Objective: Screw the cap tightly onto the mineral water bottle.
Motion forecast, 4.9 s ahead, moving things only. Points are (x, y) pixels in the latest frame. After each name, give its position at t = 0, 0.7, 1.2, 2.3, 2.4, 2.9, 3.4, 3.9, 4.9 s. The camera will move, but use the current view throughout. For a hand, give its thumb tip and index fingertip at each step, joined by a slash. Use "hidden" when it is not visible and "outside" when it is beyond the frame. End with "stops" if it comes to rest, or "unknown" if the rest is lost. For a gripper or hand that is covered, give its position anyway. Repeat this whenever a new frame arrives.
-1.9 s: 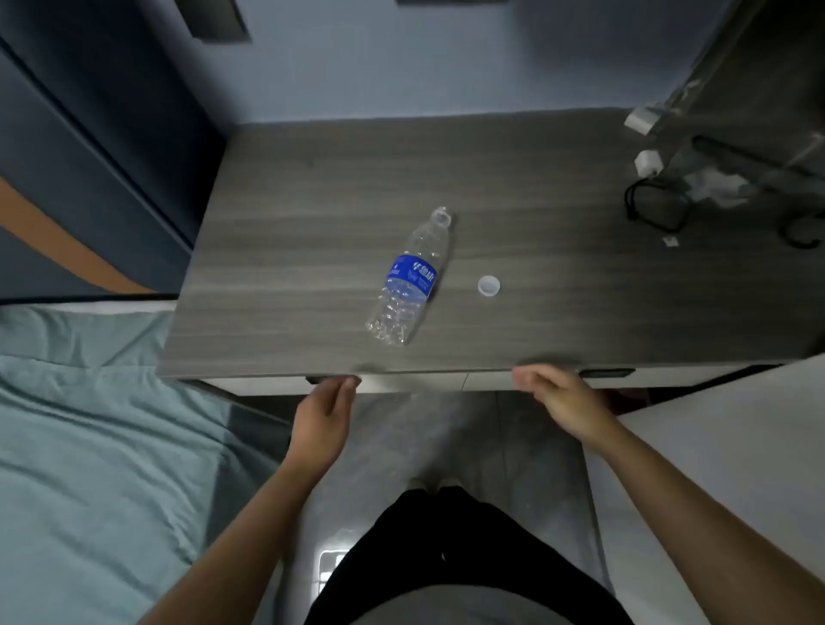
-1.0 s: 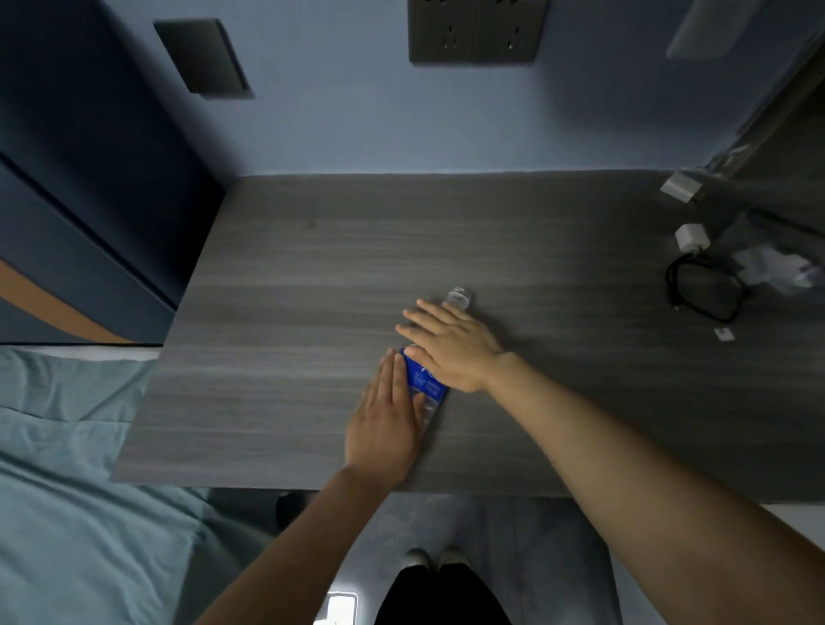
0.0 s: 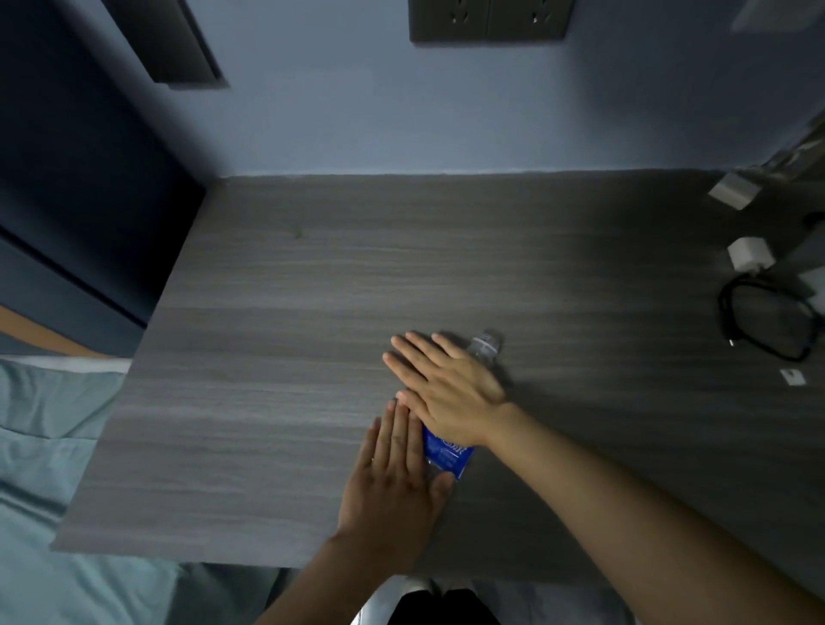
clear plastic water bottle with blue label: (442, 447) (439, 449) (418, 455) (392, 505) (391, 508) (391, 508) (386, 521) (384, 539) (391, 574)
small white bottle cap: (528, 426) (528, 426) hidden (519, 425) (520, 431) (526, 445) (517, 449) (511, 445) (511, 473)
left hand: (448, 471)/(414, 430) (438, 430)/(418, 384) (417, 430)/(422, 415) (417, 466)/(410, 471) (417, 468)/(410, 476) (417, 471)/(410, 470) (408, 477)/(401, 476) (406, 499)/(399, 501) (409, 530)/(403, 538)
right hand: (396, 389)/(383, 343) (409, 377)/(415, 379) (460, 376)/(462, 362) (519, 452)/(501, 389) (518, 457)/(500, 393) (522, 429)/(510, 448) (509, 435)/(511, 461) (515, 448)/(499, 433) (537, 472)/(512, 476)

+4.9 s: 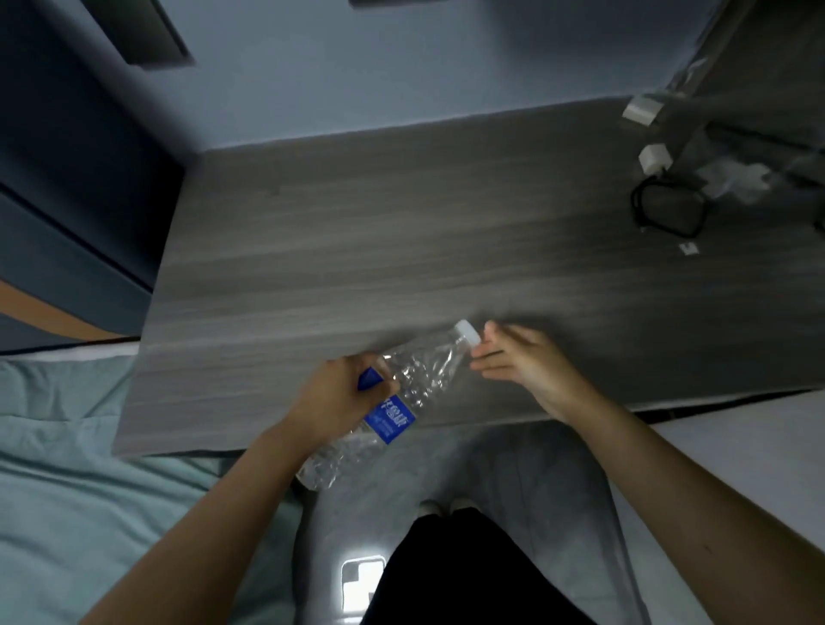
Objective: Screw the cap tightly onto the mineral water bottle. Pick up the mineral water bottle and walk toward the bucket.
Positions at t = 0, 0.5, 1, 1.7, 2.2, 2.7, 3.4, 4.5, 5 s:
clear plastic water bottle with blue label: (384, 411) (410, 487) (377, 558) outside outside outside hidden hidden hidden
small white bottle cap: (468, 332) (500, 434) (467, 558) outside outside outside hidden hidden hidden
left hand: (394, 382)/(390, 386) (417, 457)/(415, 450) (397, 536)/(399, 523) outside outside outside unknown
right hand: (485, 323)/(469, 333) (606, 490)/(581, 486) outside outside outside outside unknown

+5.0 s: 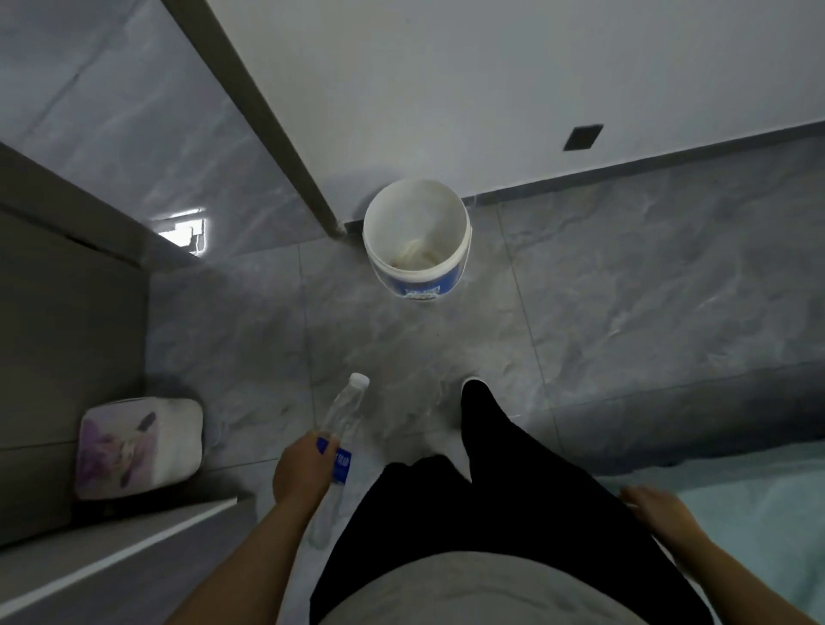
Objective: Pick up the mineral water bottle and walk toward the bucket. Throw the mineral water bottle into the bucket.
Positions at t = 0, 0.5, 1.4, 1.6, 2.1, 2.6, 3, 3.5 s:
clear plastic water bottle with blue label: (336, 460) (327, 386) (389, 239) (398, 239) (418, 256) (422, 271) (421, 271) (420, 248)
small white bottle cap: (358, 381) (341, 328) (396, 207) (408, 206) (429, 227) (437, 246) hidden hidden
left hand: (332, 437)/(330, 451) (323, 375)/(322, 382) (379, 231)/(380, 243) (391, 230)/(390, 236) (410, 242)/(410, 250) (415, 264)/(414, 264) (415, 266)/(415, 267) (410, 255)/(411, 259)
right hand: (625, 492)/(621, 501) (572, 307)/(565, 320) (480, 214)/(480, 222) (469, 214)/(473, 217) (464, 213)/(456, 212) stops

